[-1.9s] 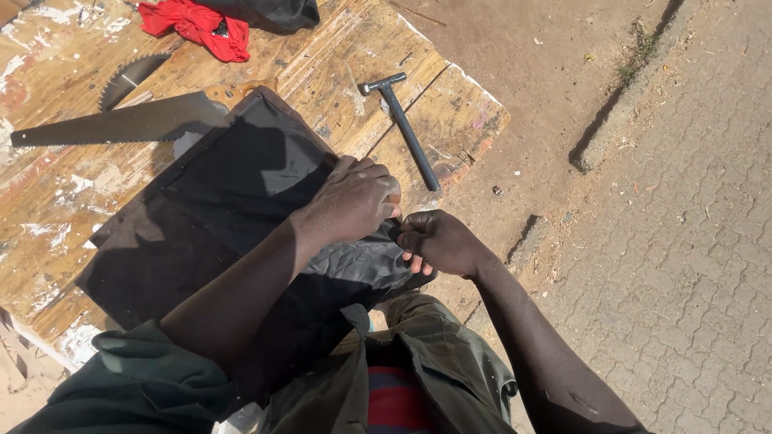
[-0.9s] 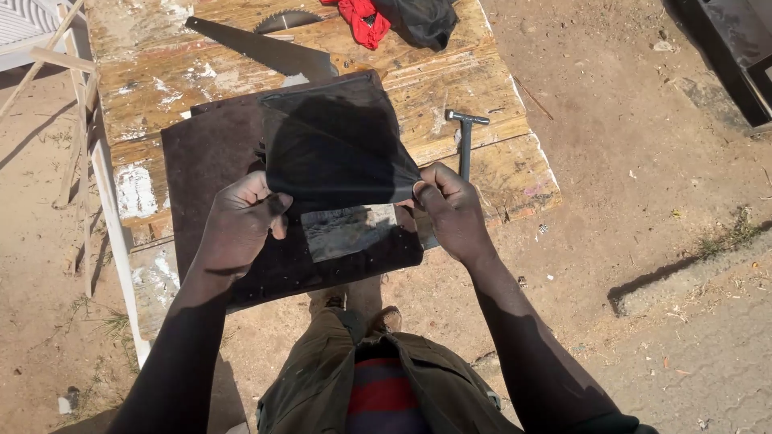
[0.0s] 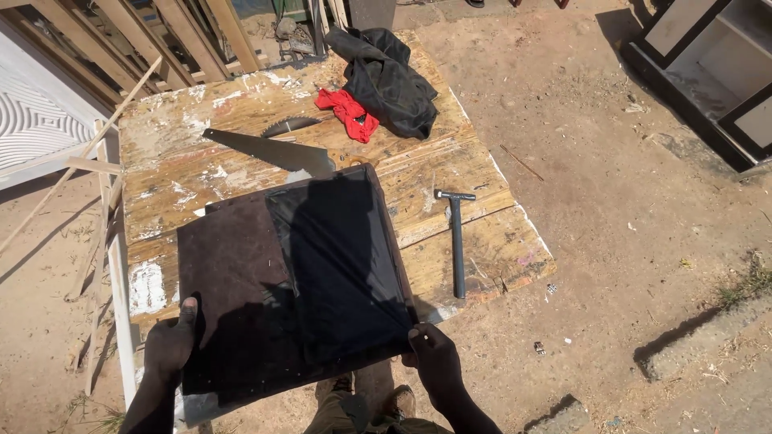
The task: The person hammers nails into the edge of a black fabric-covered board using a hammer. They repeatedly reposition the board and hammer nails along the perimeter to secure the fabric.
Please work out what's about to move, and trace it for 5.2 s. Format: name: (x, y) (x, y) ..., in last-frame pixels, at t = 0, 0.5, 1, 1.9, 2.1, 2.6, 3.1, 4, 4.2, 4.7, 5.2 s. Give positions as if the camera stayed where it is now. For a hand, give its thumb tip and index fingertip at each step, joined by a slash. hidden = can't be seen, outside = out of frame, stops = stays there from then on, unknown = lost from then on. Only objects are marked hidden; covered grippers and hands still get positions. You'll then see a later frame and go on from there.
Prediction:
black fabric-covered board: (292, 285) (307, 304) (317, 283) (332, 275) (329, 275) (334, 269) (332, 267) (331, 263) (331, 264) (327, 268) (324, 272)
left hand: (190, 295)/(192, 345) (261, 347)/(256, 370) (421, 237)/(424, 235) (446, 234)/(453, 242) (445, 233)/(450, 235) (387, 211)/(387, 212) (427, 220)/(429, 225) (439, 225)/(440, 234) (441, 225)/(440, 234) (444, 229)/(444, 239) (443, 234)/(441, 241)
right hand: (413, 332)/(403, 338) (432, 252)/(427, 259) (436, 242)/(431, 246) (448, 245)/(448, 251) (448, 249)/(444, 252) (455, 241)/(442, 253) (455, 241)/(448, 254) (449, 235)/(450, 246) (439, 238)/(438, 245) (446, 241)/(441, 247) (444, 246)/(442, 251)

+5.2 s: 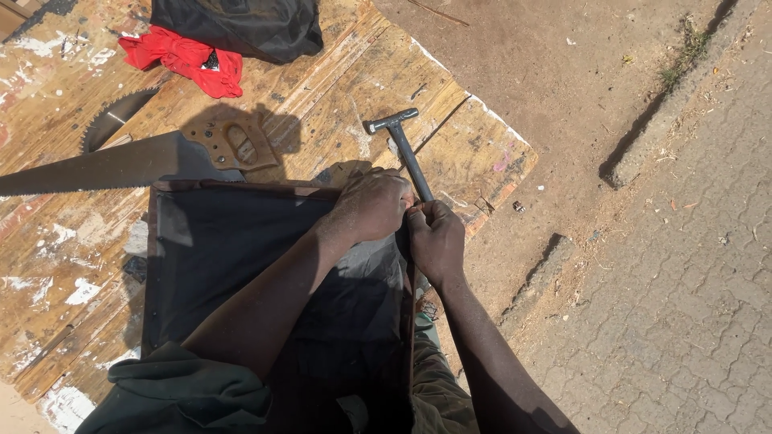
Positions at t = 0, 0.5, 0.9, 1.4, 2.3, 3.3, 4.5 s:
black fabric-covered board: (280, 323) (281, 316) (274, 315) (272, 303) (280, 303) (262, 317) (265, 319)
left hand: (406, 198)/(405, 204) (336, 210)/(324, 210) (392, 200)/(381, 201) (395, 202)/(393, 196) (340, 169)/(334, 168) (391, 199)/(392, 193) (400, 196)/(402, 197)
right hand: (413, 210)/(412, 214) (411, 211)/(412, 216) (413, 208)/(414, 217) (407, 207)/(410, 219) (408, 208)/(422, 215) (408, 205)/(415, 217) (391, 209)/(397, 212)

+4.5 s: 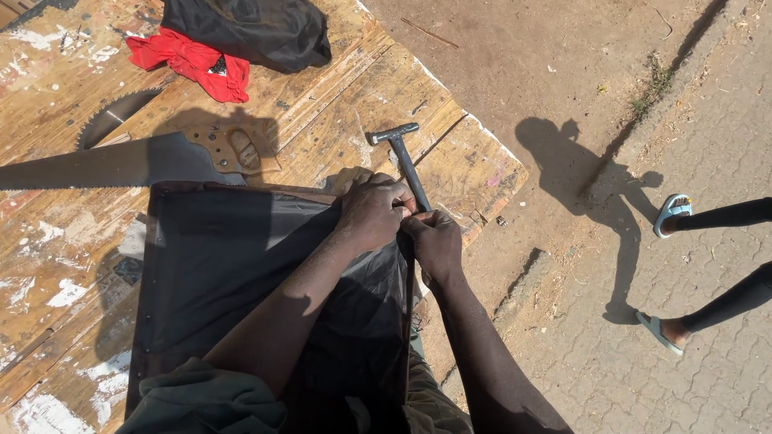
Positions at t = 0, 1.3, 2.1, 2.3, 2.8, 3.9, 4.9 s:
metal hammer with dark handle: (414, 182) (414, 182) (471, 203) (444, 270) (435, 269) (462, 257) (421, 183)
left hand: (408, 209)/(409, 210) (407, 211)/(411, 215) (401, 216)/(409, 219) stops
right hand: (399, 221)/(404, 224) (410, 229)/(420, 225) (464, 249)/(448, 235) (461, 320)/(462, 278) (449, 321)/(450, 281) (471, 320)/(479, 275) (399, 219)/(412, 230)

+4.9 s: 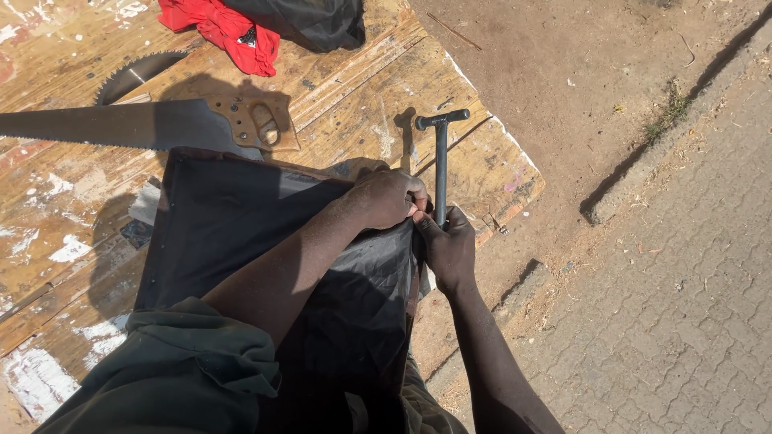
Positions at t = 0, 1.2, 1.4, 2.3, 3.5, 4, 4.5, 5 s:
black fabric-covered board: (281, 295) (281, 293) (278, 292) (274, 293) (274, 295) (256, 236) (275, 229) (287, 238)
metal hammer with dark handle: (442, 175) (446, 256) (461, 246) (478, 237) (456, 223) (458, 208) stops
left hand: (416, 204)/(421, 214) (414, 203)/(417, 209) (407, 202)/(417, 214) (408, 203)/(417, 203) (299, 185)/(301, 190) (285, 134)/(282, 133) (234, 39)/(242, 43) (247, 64)/(243, 38)
right hand: (415, 208)/(426, 221) (459, 312)/(461, 270) (470, 308)/(475, 266) (486, 318)/(497, 267) (452, 210)/(449, 202) (339, 179)/(346, 184) (346, 169)/(351, 184) (346, 168)/(350, 182)

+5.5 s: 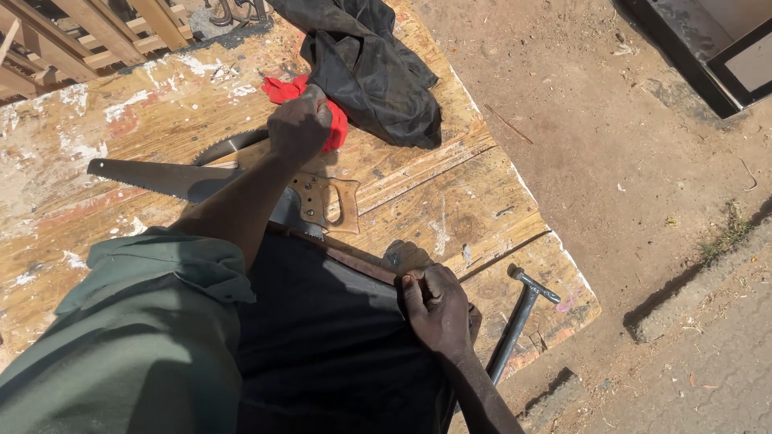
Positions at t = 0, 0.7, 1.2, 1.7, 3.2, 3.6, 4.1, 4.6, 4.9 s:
black fabric-covered board: (316, 352) (322, 358) (313, 387) (288, 407) (294, 409) (293, 410) (298, 403) stops
metal hammer with dark handle: (510, 334) (510, 334) (510, 334) (505, 356) (484, 379) (520, 375) (518, 389) (517, 418) (498, 409)
left hand: (319, 109)/(318, 106) (395, 224)/(393, 230) (373, 256)/(373, 256) (402, 307)/(413, 308) (407, 304)/(419, 306) (396, 305)/(411, 297) (382, 254)/(402, 244) (388, 233)/(390, 231) (376, 238)/(385, 229)
right hand: (407, 277)/(406, 288) (410, 274)/(410, 284) (531, 306)/(528, 296) (510, 350)/(512, 346) outside/(498, 397) outside/(539, 405) outside/(532, 408) outside outside/(508, 424)

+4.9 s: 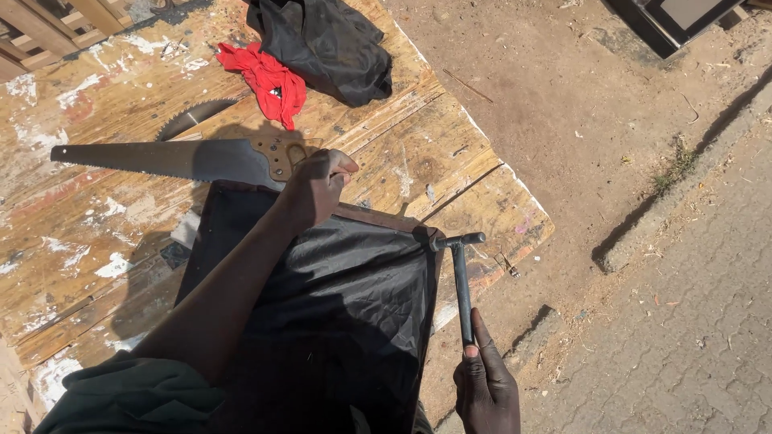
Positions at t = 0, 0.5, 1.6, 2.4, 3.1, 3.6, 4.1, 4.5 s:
black fabric-covered board: (296, 319) (286, 329) (280, 331) (285, 321) (285, 321) (267, 328) (241, 328) (250, 319)
metal hammer with dark handle: (464, 298) (398, 272) (384, 259) (433, 264) (433, 270) (365, 239) (383, 215) (383, 215)
left hand: (345, 177)/(352, 169) (344, 222)/(354, 227) (336, 221)/(342, 218) (333, 187)/(347, 197) (272, 132)/(285, 122) (244, 204)/(249, 200) (221, 209)/(219, 208) (230, 209)/(228, 204)
right hand: (469, 349)/(475, 312) (411, 322)/(415, 286) (396, 313)/(402, 272) (443, 323)/(451, 281) (441, 325)/(448, 286) (379, 273)/(369, 257) (320, 217)/(320, 210) (274, 206)/(280, 210)

